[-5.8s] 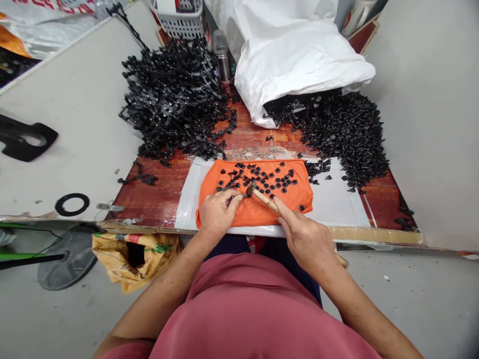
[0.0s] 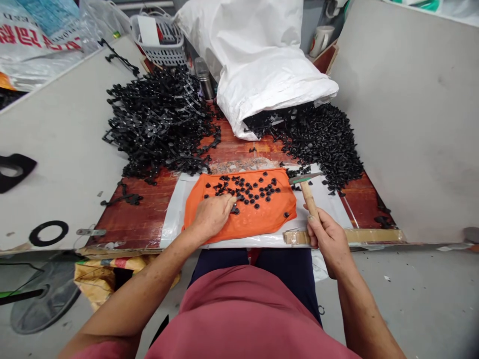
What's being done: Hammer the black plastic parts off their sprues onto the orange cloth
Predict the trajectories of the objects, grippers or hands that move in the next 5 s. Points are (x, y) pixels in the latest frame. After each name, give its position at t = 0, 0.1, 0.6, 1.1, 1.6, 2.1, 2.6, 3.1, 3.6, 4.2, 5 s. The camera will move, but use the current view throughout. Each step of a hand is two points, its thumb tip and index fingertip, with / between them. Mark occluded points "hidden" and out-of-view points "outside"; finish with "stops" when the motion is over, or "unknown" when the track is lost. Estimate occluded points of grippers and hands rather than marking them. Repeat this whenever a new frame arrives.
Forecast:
wooden-handled hammer: (311, 206) (312, 207) (275, 207) (263, 206) (286, 208) (279, 219) (280, 221) (265, 212) (283, 215) (288, 234) (287, 233)
black plastic sprue: (234, 205) (234, 205) (235, 206) (235, 205) (235, 212) (229, 215) (237, 218) (252, 232) (239, 221) (247, 214) (247, 214)
left hand: (233, 199)/(230, 209) (233, 198)/(229, 208) (235, 199)/(229, 209) (235, 199)/(229, 208) (232, 214)/(241, 210) (233, 210)/(237, 208) (242, 207)/(237, 207) (240, 227)/(242, 222) (235, 210)/(236, 219) (240, 203)/(239, 212) (242, 203)/(239, 211)
right hand: (309, 217)/(302, 207) (309, 216)/(302, 207) (285, 221)/(278, 201) (276, 218)/(268, 197) (290, 220)/(285, 201) (289, 235)/(283, 214) (289, 236)/(282, 220) (260, 233)/(257, 231) (278, 232)/(276, 235) (293, 249)/(287, 238) (293, 250)/(287, 238)

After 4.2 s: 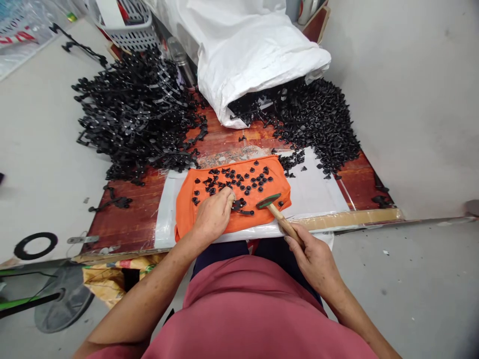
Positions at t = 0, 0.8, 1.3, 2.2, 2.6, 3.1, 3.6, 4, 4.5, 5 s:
wooden-handled hammer: (284, 222) (282, 222) (275, 211) (270, 211) (279, 198) (270, 206) (272, 206) (271, 207) (273, 207) (268, 206)
black plastic sprue: (239, 206) (240, 206) (240, 208) (240, 208) (234, 208) (227, 199) (233, 196) (233, 197) stops
left hand: (231, 196)/(232, 206) (233, 196)/(232, 204) (234, 195)/(232, 204) (233, 200)/(235, 199) (234, 215)/(241, 206) (221, 204)/(227, 193) (226, 199)/(229, 190) (227, 200)/(230, 190) stops
right hand: (289, 237)/(283, 227) (289, 238)/(283, 226) (290, 230)/(282, 207) (279, 227)/(269, 206) (288, 214)/(281, 193) (281, 222)/(272, 201) (281, 222)/(273, 202) (281, 222)/(273, 202) (282, 221)/(274, 201) (279, 220)/(270, 198)

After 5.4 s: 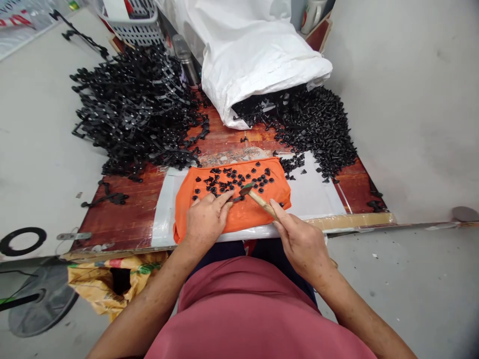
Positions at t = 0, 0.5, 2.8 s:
wooden-handled hammer: (266, 206) (296, 204) (285, 164)
right hand: (277, 222)/(269, 201) (303, 223)/(299, 202) (282, 328)/(284, 324)

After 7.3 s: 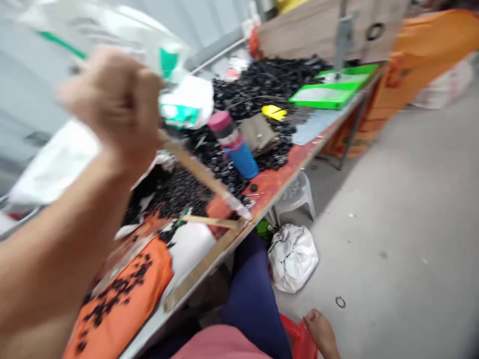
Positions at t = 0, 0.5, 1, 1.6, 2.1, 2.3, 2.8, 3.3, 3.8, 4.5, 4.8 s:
right hand: (301, 311)/(306, 322) (221, 291)/(222, 290) (101, 325)/(107, 320) (98, 306)/(103, 307) (94, 319)/(108, 319) (96, 319)/(108, 319) (98, 300)/(110, 299) (98, 307)/(107, 304) (93, 303)/(102, 302) (95, 286)/(105, 286) (91, 296)/(102, 293)

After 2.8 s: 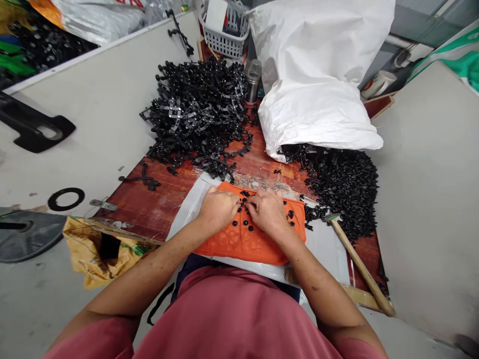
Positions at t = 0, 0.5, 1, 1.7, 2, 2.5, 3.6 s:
left hand: (237, 201)/(234, 206) (233, 206)/(230, 214) (236, 205)/(233, 211) (241, 188)/(240, 192) (232, 185)/(233, 188) (232, 193)/(229, 198) (226, 222)/(225, 223)
right hand: (249, 201)/(251, 207) (250, 211)/(251, 211) (251, 204)/(249, 205) (253, 188)/(252, 192) (244, 190)/(246, 193) (247, 195)/(247, 199) (248, 202)/(245, 202)

